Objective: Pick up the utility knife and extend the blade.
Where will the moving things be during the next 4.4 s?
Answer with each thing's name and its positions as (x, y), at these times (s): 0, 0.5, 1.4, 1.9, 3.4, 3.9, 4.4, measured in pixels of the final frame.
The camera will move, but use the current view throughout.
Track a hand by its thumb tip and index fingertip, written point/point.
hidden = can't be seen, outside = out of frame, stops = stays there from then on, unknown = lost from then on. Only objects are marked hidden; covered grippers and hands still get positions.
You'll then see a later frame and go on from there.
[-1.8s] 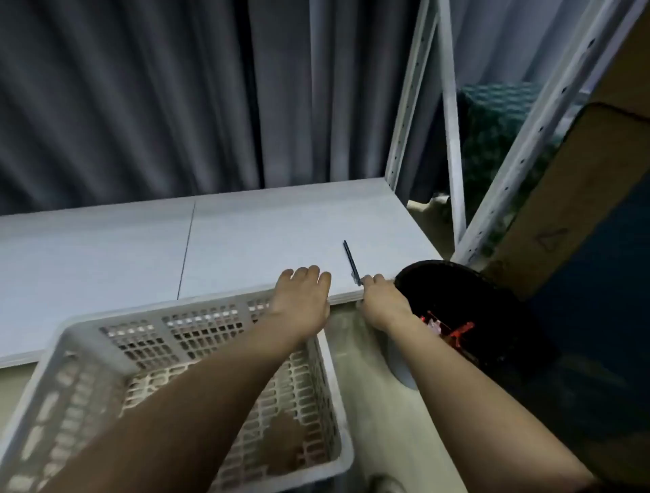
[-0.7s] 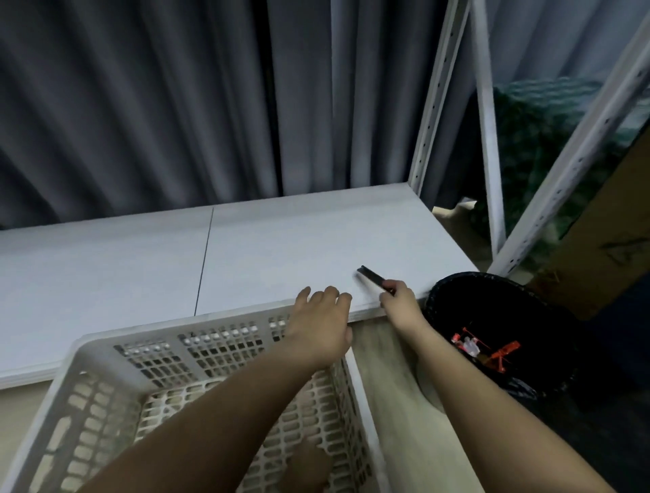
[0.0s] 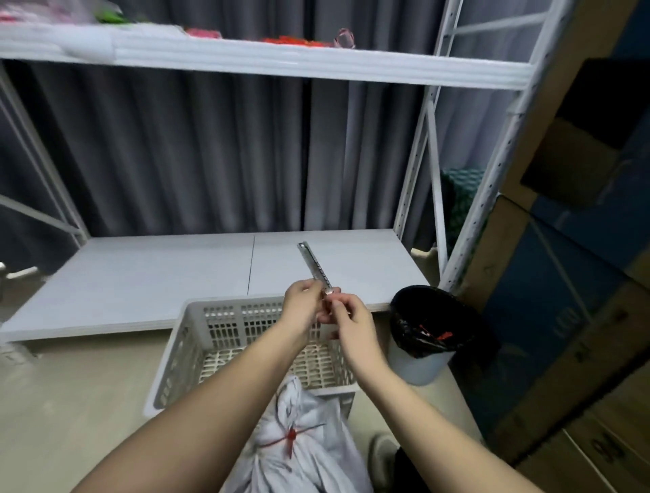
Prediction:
metal utility knife: (319, 273) (284, 321) (255, 371) (244, 383) (264, 400) (252, 394) (262, 416)
left hand: (319, 283)/(324, 287) (290, 325)/(287, 331) (253, 333)/(276, 367) (234, 334)/(254, 376) (248, 340)/(286, 365) (231, 337)/(258, 372) (246, 352)/(272, 386)
right hand: (333, 301)/(324, 299) (285, 347)/(276, 353) (246, 401)/(230, 416) (248, 402)/(234, 429) (259, 399)/(247, 428) (256, 411)/(232, 425) (265, 403)/(244, 464)

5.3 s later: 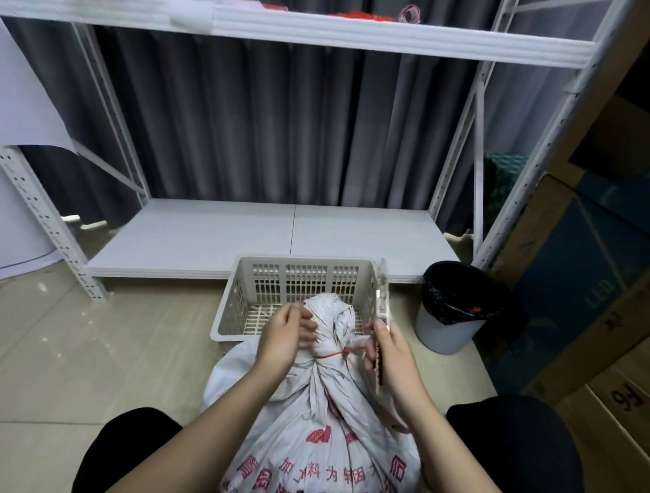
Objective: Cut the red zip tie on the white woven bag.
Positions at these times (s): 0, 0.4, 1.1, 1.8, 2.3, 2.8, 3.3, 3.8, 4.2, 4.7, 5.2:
metal utility knife: (381, 325) (386, 324) (373, 313) (413, 338) (343, 341) (364, 357) (358, 367) (352, 369) (350, 368) (344, 354) (339, 338)
white woven bag with red print: (320, 417) (327, 410) (312, 394) (317, 394) (311, 398) (314, 404) (314, 406) stops
red zip tie: (343, 353) (351, 344) (351, 326) (343, 320) (348, 316) (331, 318) (340, 316) (341, 319) stops
left hand: (298, 303)/(310, 315) (354, 336)/(324, 332) (350, 303)/(342, 305) (328, 300)/(329, 306) (331, 294)/(326, 316) (323, 298)/(324, 309) (324, 299)/(325, 307) (329, 298)/(330, 306) (326, 309)/(324, 312) (332, 310)/(329, 317) (322, 300)/(310, 308)
right hand: (373, 320)/(362, 328) (367, 345)/(369, 337) (330, 343)/(360, 333) (392, 346)/(384, 344) (335, 362)/(331, 364) (364, 365)/(363, 377) (364, 372)/(361, 386) (356, 373)/(353, 385) (356, 374)/(350, 385) (351, 362)/(348, 380) (332, 339)/(340, 363)

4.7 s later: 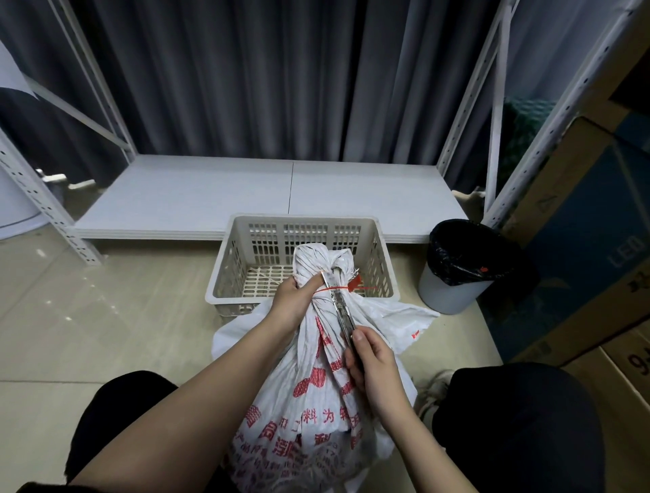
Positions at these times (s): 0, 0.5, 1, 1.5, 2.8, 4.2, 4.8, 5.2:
metal utility knife: (344, 320) (339, 303) (326, 299) (331, 304) (371, 258) (507, 256) (479, 254) (430, 283)
white woven bag with red print: (313, 378) (313, 376) (311, 369) (312, 365) (310, 365) (375, 349) (375, 349) (335, 383)
red zip tie: (345, 287) (344, 284) (336, 280) (337, 281) (355, 274) (475, 248) (489, 266) (489, 266)
left hand: (332, 272)/(329, 280) (320, 262)/(307, 270) (310, 255)/(306, 265) (306, 254)/(294, 265) (308, 263)/(309, 274) (450, 250)/(438, 242) (448, 251)/(428, 254) (388, 343)/(385, 308)
right hand: (352, 328)/(349, 347) (331, 304)/(340, 330) (325, 300)/(330, 337) (329, 307)/(342, 340) (353, 273)/(356, 276) (486, 249)/(491, 257) (469, 249)/(468, 252) (418, 272)/(421, 276)

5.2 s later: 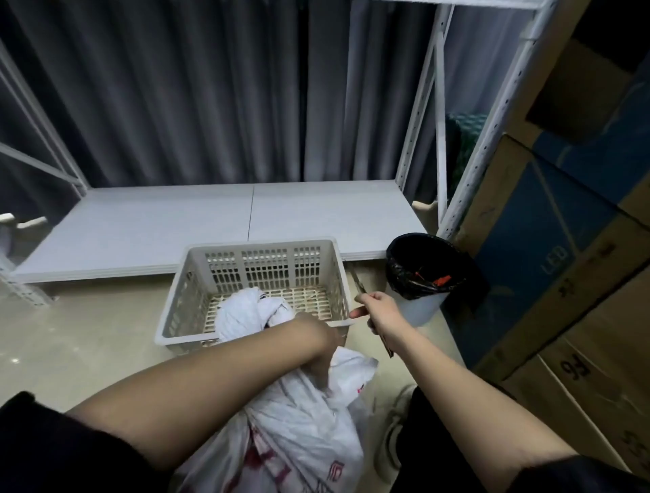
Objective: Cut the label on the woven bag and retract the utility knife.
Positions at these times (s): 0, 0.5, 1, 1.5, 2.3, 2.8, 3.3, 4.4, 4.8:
metal utility knife: (370, 308) (388, 225) (332, 190) (352, 206) (419, 160) (293, 147) (335, 148) (280, 247) (287, 269)
white woven bag with red print: (289, 417) (255, 363) (243, 349) (242, 353) (246, 352) (246, 357) (251, 356) (244, 375) (245, 375)
left hand: (328, 376)/(327, 337) (281, 207)/(274, 216) (291, 209)/(284, 196) (262, 180)/(249, 176) (238, 219)/(223, 193) (238, 226)/(238, 223) (202, 186)/(196, 161) (260, 212)/(284, 152) (230, 203)/(232, 194)
right hand: (359, 297)/(361, 302) (367, 238)/(382, 236) (298, 163)/(325, 175) (330, 195)/(337, 182) (390, 163)/(399, 170) (257, 196)/(262, 143) (316, 170)/(326, 173) (296, 269)/(312, 266) (286, 278)/(299, 253)

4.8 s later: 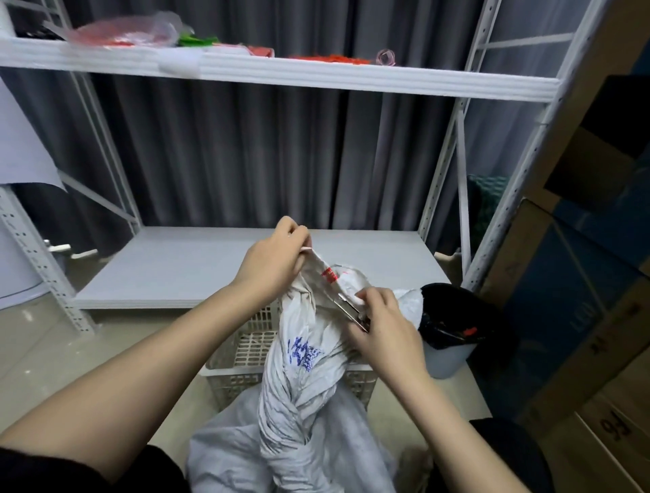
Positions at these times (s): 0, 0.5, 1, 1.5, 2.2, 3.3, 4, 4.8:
metal utility knife: (348, 308) (390, 307) (391, 324) (379, 344) (376, 271) (363, 282) (368, 289) (408, 329)
white woven bag with red print: (295, 407) (294, 412) (295, 417) (292, 426) (293, 421) (295, 420) (294, 420) (296, 414)
left hand: (304, 251)/(305, 244) (294, 237)/(293, 234) (292, 266)/(306, 262) (319, 269)/(311, 287) (316, 254)/(316, 277) (324, 256)/(316, 276) (320, 253)/(321, 270) (301, 260)/(302, 255)
right hand: (348, 316)/(358, 295) (395, 305)/(398, 296) (379, 342)/(387, 317) (378, 334)/(365, 342) (381, 280)/(389, 278) (370, 280)/(374, 276) (378, 287)/(380, 284) (399, 319)/(394, 322)

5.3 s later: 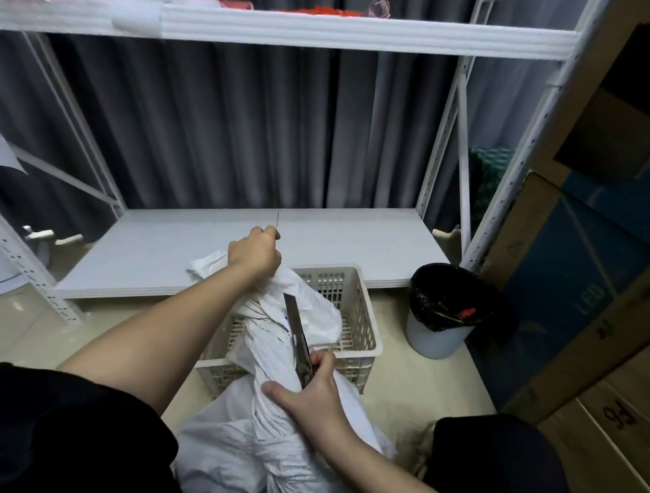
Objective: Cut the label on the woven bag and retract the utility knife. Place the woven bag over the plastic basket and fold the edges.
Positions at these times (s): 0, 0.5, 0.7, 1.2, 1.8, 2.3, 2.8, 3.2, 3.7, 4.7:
metal utility knife: (301, 349) (328, 299) (346, 308) (382, 327) (420, 371) (411, 393) (413, 396) (416, 381) (406, 414) hidden
white woven bag with red print: (274, 407) (289, 365) (285, 377) (298, 398) (287, 374) (287, 374) (287, 374) (287, 374) (289, 428) (296, 399)
left hand: (268, 247)/(273, 231) (284, 267)/(276, 252) (305, 353)/(284, 314) (308, 332)/(299, 311) (388, 339)/(390, 331) (410, 393)/(402, 388) (406, 391)/(398, 385) (407, 340)/(404, 338) (290, 347)/(281, 364) (226, 338)/(234, 349)
right hand: (266, 383)/(303, 360) (311, 299)/(302, 304) (310, 320)/(296, 329) (379, 332)/(378, 327) (416, 377)/(414, 373) (410, 401)/(406, 396) (410, 407)/(415, 418) (400, 365)/(398, 366) (304, 373)/(326, 351) (347, 323)/(338, 336)

